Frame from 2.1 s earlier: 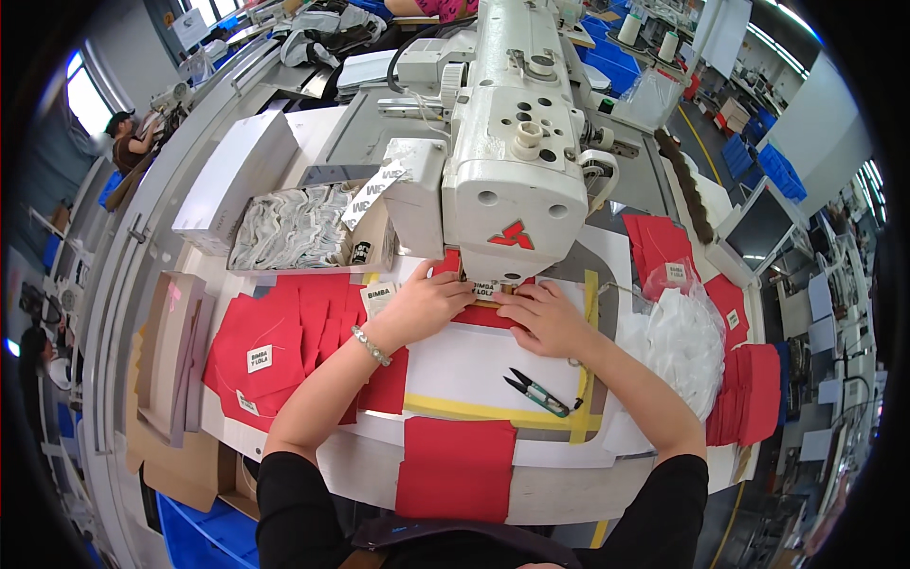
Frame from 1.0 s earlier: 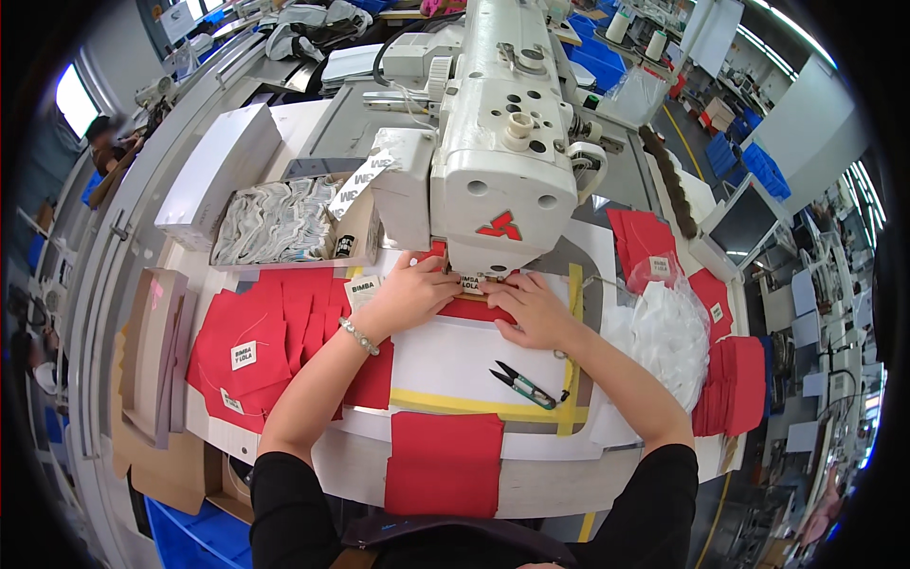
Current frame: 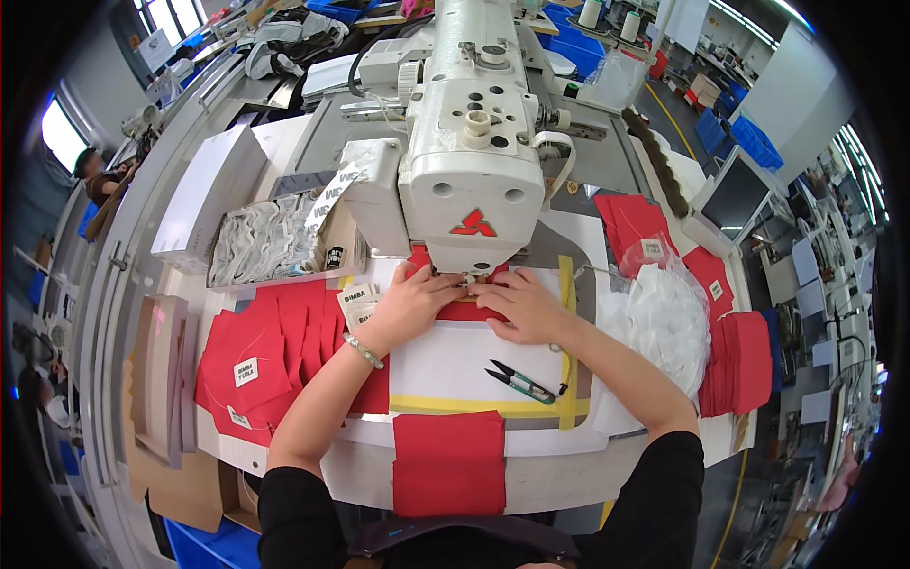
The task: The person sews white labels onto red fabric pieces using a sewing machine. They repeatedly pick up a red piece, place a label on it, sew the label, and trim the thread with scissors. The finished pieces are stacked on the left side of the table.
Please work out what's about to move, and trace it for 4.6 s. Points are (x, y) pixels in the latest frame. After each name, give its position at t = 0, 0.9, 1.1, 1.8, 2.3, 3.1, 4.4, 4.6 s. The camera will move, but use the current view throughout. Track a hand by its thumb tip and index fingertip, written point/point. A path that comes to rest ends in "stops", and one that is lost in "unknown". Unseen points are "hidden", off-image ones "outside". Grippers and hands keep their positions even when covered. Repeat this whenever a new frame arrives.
red fabric piece with label: (462, 294) (459, 280) (461, 276) (485, 287) (484, 287) (484, 285) (469, 332) (468, 332)
green and black thread snips: (523, 384) (523, 384) (523, 384) (523, 384) (523, 384) (523, 384) (566, 361) (585, 349)
left hand: (439, 302)/(459, 293) (433, 287)/(457, 278) (430, 291)/(451, 273) (442, 331)/(452, 317) (435, 314)/(445, 307) (447, 312)/(449, 310) (463, 386)/(459, 376) (463, 377)/(460, 364)
right hand: (492, 322)/(484, 305) (496, 294)/(491, 283) (503, 300)/(499, 291) outside outside (528, 308)/(526, 305) (572, 354)/(577, 346) (577, 335)/(579, 328)

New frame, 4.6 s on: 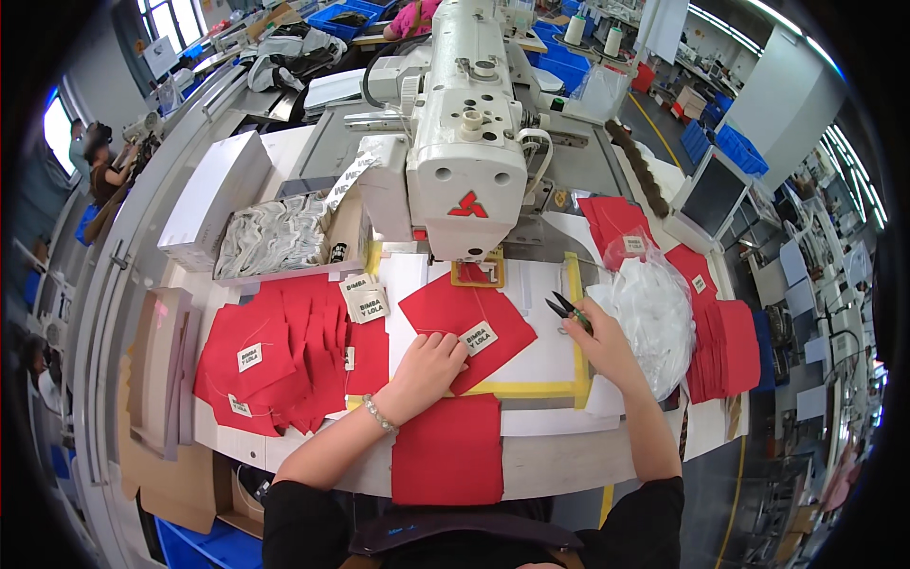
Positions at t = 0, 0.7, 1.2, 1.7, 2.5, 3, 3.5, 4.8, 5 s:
red fabric piece with label: (466, 323) (467, 324) (460, 327) (452, 327) (435, 362) (437, 362) (426, 350) (255, 362) (255, 362)
green and black thread snips: (574, 316) (551, 327) (521, 344) (538, 331) (497, 306) (493, 309) (499, 311) (533, 335) (533, 335)
left hand: (462, 367)/(458, 354) (465, 368)/(461, 355) (440, 390)/(464, 361) (430, 375)/(448, 366) (457, 417)/(470, 406) (458, 417)/(470, 407) (427, 373)/(426, 366) (193, 386)/(202, 383) (285, 366)/(291, 363)
right hand: (568, 322)/(570, 318) (541, 331)/(538, 312) (513, 353)/(517, 340) (517, 339)/(523, 339) (487, 317)/(481, 299) (491, 312)/(476, 302) (495, 321)/(490, 307) (596, 350)/(599, 336) (615, 367)/(615, 358)

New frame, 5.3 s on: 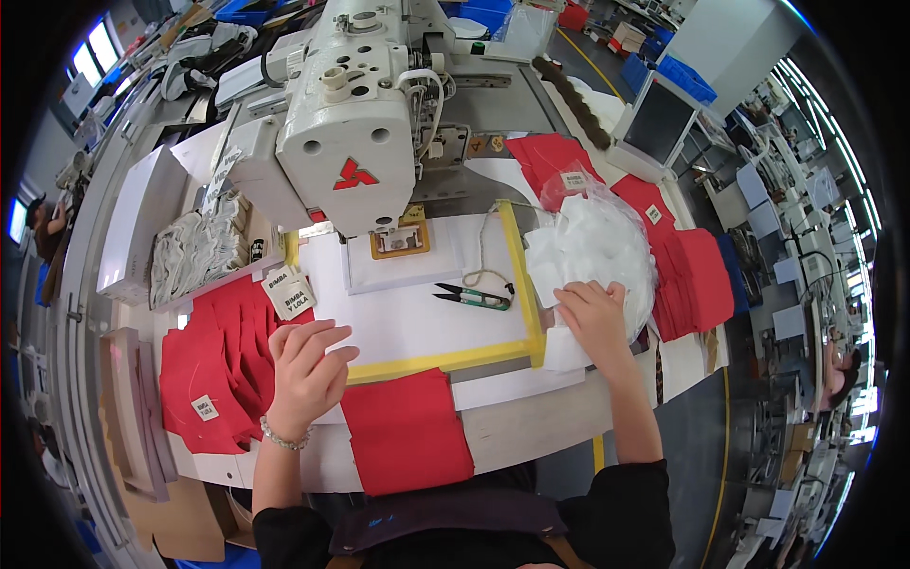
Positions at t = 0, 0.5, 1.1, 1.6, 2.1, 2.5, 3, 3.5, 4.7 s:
thin white backing patch: hidden hidden hidden (541, 256) (541, 256) (547, 259) (470, 288) (422, 273) hidden
left hand: (337, 356)/(348, 353) (409, 354)/(421, 351) (430, 347)/(449, 344) (475, 325)/(493, 309) (515, 305)/(531, 278) (540, 277)/(540, 270) (461, 295)/(464, 289) (415, 316)/(424, 285) (441, 299)/(420, 243)
right hand: (561, 310)/(559, 297) (561, 293)/(557, 292) (563, 301)/(562, 303) (559, 295)/(560, 296) (556, 294)/(559, 296) (563, 296)/(561, 295) (490, 306)/(490, 294) (440, 285)/(431, 272) (433, 299)/(426, 272)

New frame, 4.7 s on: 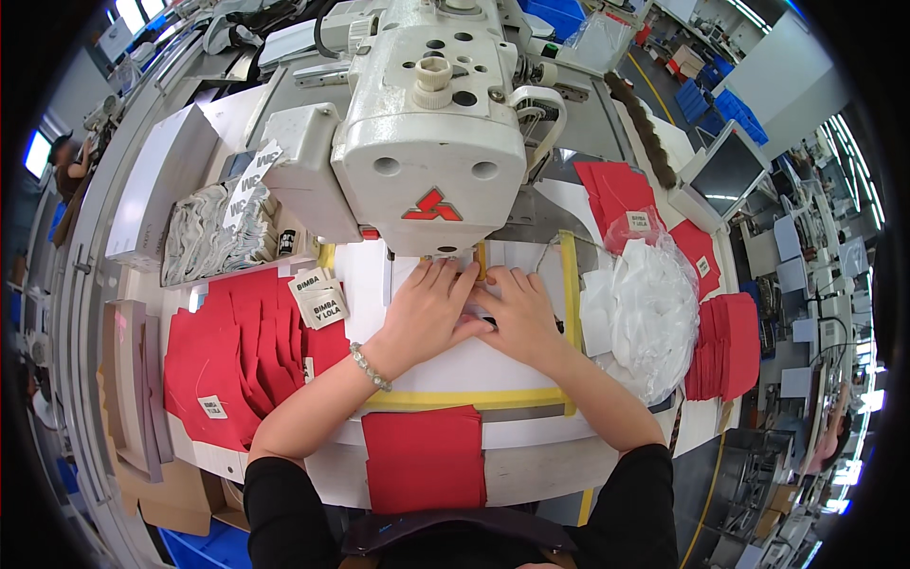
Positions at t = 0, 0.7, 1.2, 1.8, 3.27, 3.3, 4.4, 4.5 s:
green and black thread snips: (509, 326) (506, 317) (545, 308) (550, 318) (575, 330) stops
left hand: (485, 328)/(473, 265) (489, 309)/(480, 262) (506, 326)/(502, 306) (454, 338)/(452, 301) (421, 429)/(422, 422) (421, 429)/(421, 424) (421, 440)/(423, 435) (425, 434)/(429, 427)
right hand: (474, 324)/(472, 294) (483, 315)/(479, 287) (527, 312)/(536, 285) (541, 313)/(546, 292) (512, 379)/(507, 366) (513, 381)/(507, 368) (501, 471)/(489, 469) (496, 470)/(487, 464)

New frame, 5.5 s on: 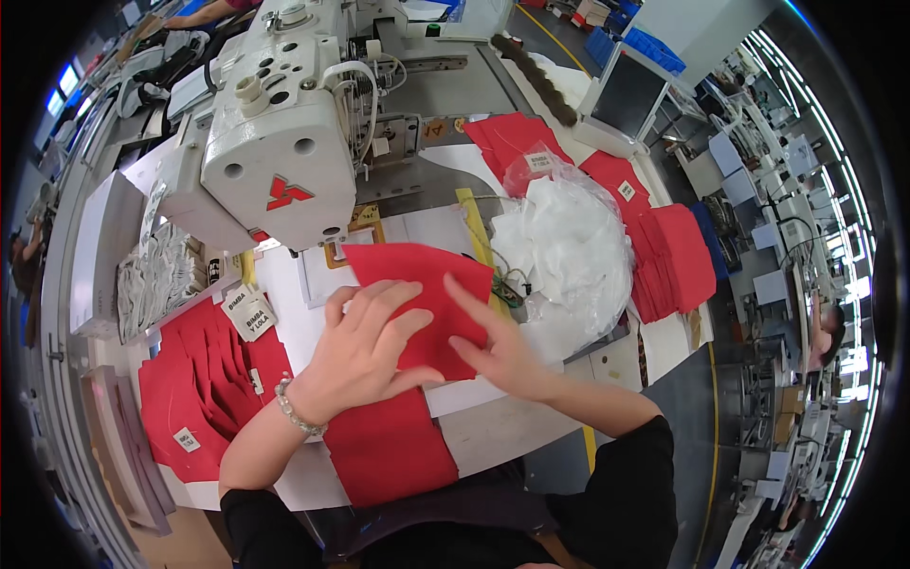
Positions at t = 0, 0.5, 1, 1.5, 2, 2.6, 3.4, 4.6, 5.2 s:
red fabric piece: (424, 306) (446, 266) (385, 248) (354, 256) (348, 257) (343, 262) (337, 262) stops
left hand: (421, 345)/(426, 314) (401, 320)/(412, 303) (353, 299)/(357, 282) (338, 301)/(326, 281) (337, 316)/(317, 292) (335, 315)/(319, 292) (328, 311)/(320, 298) (276, 324)/(261, 308) (267, 334)/(255, 318)
right hand: (454, 347)/(447, 277) (478, 293)/(481, 224) (430, 278)/(419, 212) (407, 282)/(393, 260) (405, 280)/(398, 256) (426, 276)/(412, 255) (436, 276)/(419, 271) (435, 280)/(422, 274) (422, 293)/(408, 287)

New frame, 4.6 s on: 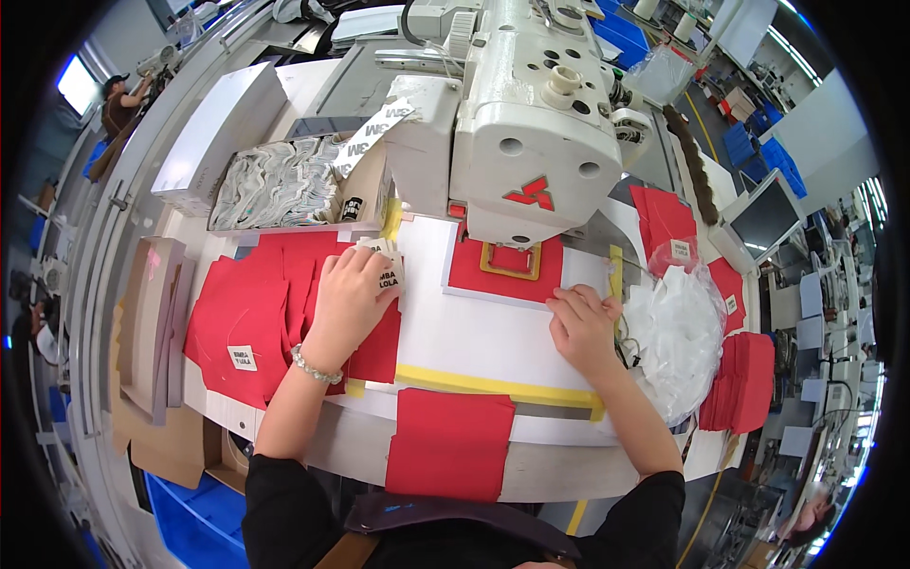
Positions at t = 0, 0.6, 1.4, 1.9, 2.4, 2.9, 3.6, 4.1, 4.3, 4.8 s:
white BIMBA Y LOLA label: (384, 277) (385, 280) (467, 300) (508, 257) (507, 258) (507, 256) (505, 256) (504, 260) (504, 259) hidden
left hand: (394, 289)/(388, 268) (379, 293)/(376, 274) (449, 306)/(456, 289) (495, 317)/(498, 268) (504, 319)/(502, 264) (502, 320)/(501, 264) (494, 301)/(476, 239) (490, 303)/(473, 241) (492, 304)/(475, 242) (493, 282)/(474, 229)
right hand: (558, 315)/(552, 305) (545, 323)/(539, 312) (480, 302)/(476, 283) (519, 254)/(518, 248) (527, 261)/(526, 248) (529, 290)/(522, 268) (525, 292)/(505, 266) (522, 290)/(504, 268) (523, 290)/(505, 268) (526, 272)/(508, 250)

